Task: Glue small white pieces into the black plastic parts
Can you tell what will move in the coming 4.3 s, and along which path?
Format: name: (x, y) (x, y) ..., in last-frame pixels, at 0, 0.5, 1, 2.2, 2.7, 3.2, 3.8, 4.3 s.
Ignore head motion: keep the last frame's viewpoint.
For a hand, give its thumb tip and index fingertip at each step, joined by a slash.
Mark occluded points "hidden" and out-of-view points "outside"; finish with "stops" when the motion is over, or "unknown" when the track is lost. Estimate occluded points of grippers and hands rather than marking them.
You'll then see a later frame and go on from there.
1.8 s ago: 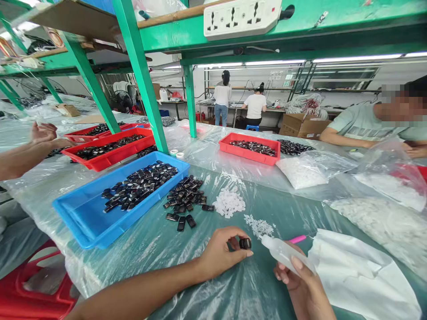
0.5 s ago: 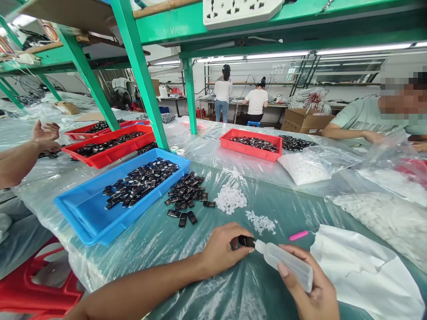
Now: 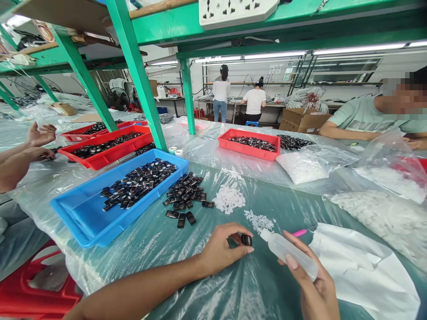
translucent glue bottle: (290, 254) (278, 244) stops
pink-handled pick tool: (300, 233) (300, 233) (300, 233) (300, 233) (300, 233) (300, 233) (294, 234) (290, 231)
black plastic part: (246, 239) (246, 239) (246, 239) hidden (244, 235) (245, 240) (247, 245) (247, 248)
right hand: (289, 253)/(286, 236) (274, 247)/(282, 238) (295, 250)/(300, 226) (364, 298)/(335, 300) (322, 231)/(307, 211) (291, 219)/(281, 214) (308, 235)/(294, 230) (305, 235)/(294, 232)

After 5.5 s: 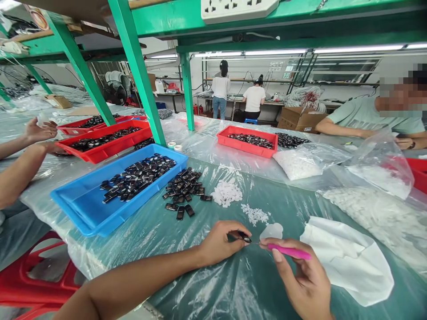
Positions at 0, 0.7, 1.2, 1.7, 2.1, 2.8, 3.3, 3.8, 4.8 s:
translucent glue bottle: (272, 233) (272, 233) (272, 233) (272, 233) (272, 233) (272, 233) (269, 236) (282, 226) (282, 226)
pink-handled pick tool: (288, 252) (283, 271) (291, 261) (288, 256) (288, 264) (295, 239) (293, 242) (291, 245) (291, 245)
left hand: (244, 241)/(254, 238) (248, 240)/(252, 235) (249, 242)/(254, 238) (250, 240)/(254, 237) (250, 241)/(253, 237) (249, 241)/(252, 237) (250, 245)/(253, 240) (249, 249)/(253, 242) (249, 250)/(254, 244)
right hand: (276, 257)/(278, 245) (273, 268)/(270, 260) (278, 263)/(279, 253) (277, 259)/(277, 250) (275, 264)/(275, 257) (300, 239)/(287, 230) (267, 241)/(272, 215) unknown

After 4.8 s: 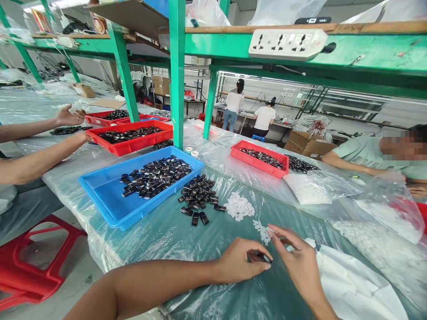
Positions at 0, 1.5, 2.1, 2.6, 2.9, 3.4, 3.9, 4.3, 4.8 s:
black plastic part: (262, 257) (266, 252) (261, 244) (263, 247) (265, 251) (269, 261) (272, 267) (269, 265) (259, 237)
small white piece: hidden hidden hidden (274, 246) (278, 251) (277, 265) (279, 269) hidden hidden
left hand: (270, 268)/(274, 263) (272, 254)/(272, 264) (258, 226)/(270, 248) (260, 229)/(272, 251) (275, 258)/(277, 258) (276, 266)/(279, 270) (278, 268)/(283, 276) (276, 268)/(278, 269) (268, 236)/(268, 231)
right hand: (272, 236)/(268, 228) (273, 258)/(268, 243) (271, 253)/(264, 243) (279, 254)/(271, 243) (284, 258)/(280, 248) (284, 264)/(277, 256) (282, 265)/(275, 259) (280, 267)/(272, 258) (280, 263)/(275, 247)

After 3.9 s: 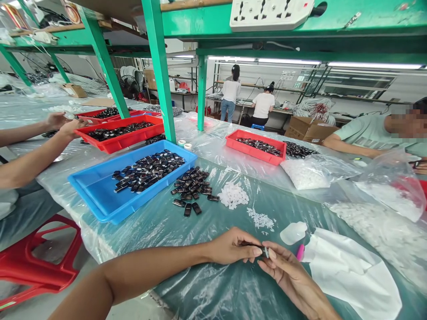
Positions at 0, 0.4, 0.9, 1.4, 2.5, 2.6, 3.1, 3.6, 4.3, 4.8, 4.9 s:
black plastic part: (260, 251) (256, 249) (247, 223) hidden hidden hidden hidden hidden hidden hidden hidden
black plastic part: hidden hidden hidden hidden (223, 191) (229, 196) (232, 203) hidden hidden hidden hidden
left hand: (262, 252)/(270, 259) (260, 252)/(266, 252) (254, 221)/(257, 217) (178, 154)/(168, 141) (225, 187)/(226, 185) (233, 191)/(233, 189) (236, 203)/(237, 197) (200, 186)/(203, 177) (224, 195)/(228, 196) (225, 198)/(231, 198) (225, 198)/(231, 198)
right hand: (269, 249)/(263, 243) (267, 250)/(261, 242) (267, 246)/(265, 231) (254, 259)/(247, 248) (254, 264)/(241, 254) (256, 264)/(242, 253) (251, 263)/(240, 253) (251, 264)/(241, 255) stops

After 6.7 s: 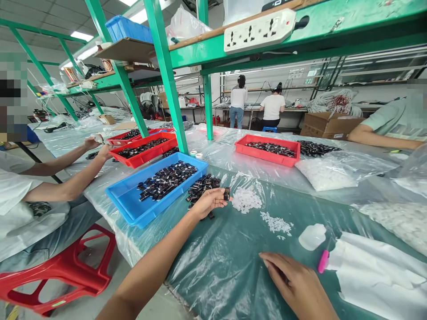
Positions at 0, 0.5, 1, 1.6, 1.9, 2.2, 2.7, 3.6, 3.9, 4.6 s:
translucent glue bottle: (312, 236) (312, 236) (312, 236) (310, 240) (314, 243) (317, 244) (301, 247) (303, 253) (302, 255) (301, 257)
black plastic part: (226, 194) (235, 199) (243, 214) (248, 221) (257, 224) (268, 233) (264, 237) stops
left hand: (226, 190)/(230, 193) (234, 199)/(238, 196) (246, 215)/(245, 216) (251, 224)/(253, 221) (262, 227)/(267, 226) (277, 239)/(280, 234) (272, 247)/(276, 238) (272, 250)/(274, 239) (272, 249)/(273, 239) (270, 246)/(271, 237)
right hand: (271, 264)/(259, 256) (278, 263)/(268, 251) unknown

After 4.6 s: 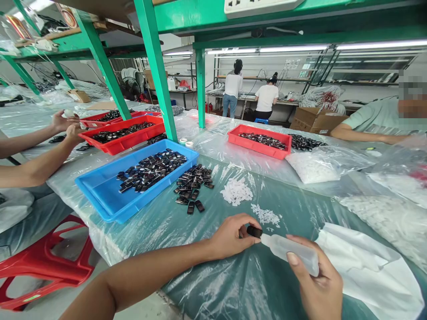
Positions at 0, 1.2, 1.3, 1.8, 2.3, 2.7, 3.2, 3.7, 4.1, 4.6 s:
translucent glue bottle: (292, 253) (294, 253) (295, 251) (295, 248) (293, 250) (296, 248) (303, 246) (297, 252) stops
right hand: (289, 250)/(290, 241) (290, 251)/(292, 241) (292, 250)/(293, 240) (292, 247)/(292, 237) (294, 245)/(291, 236) (300, 244)/(292, 235) (311, 243)/(295, 232) (295, 249)/(293, 240) stops

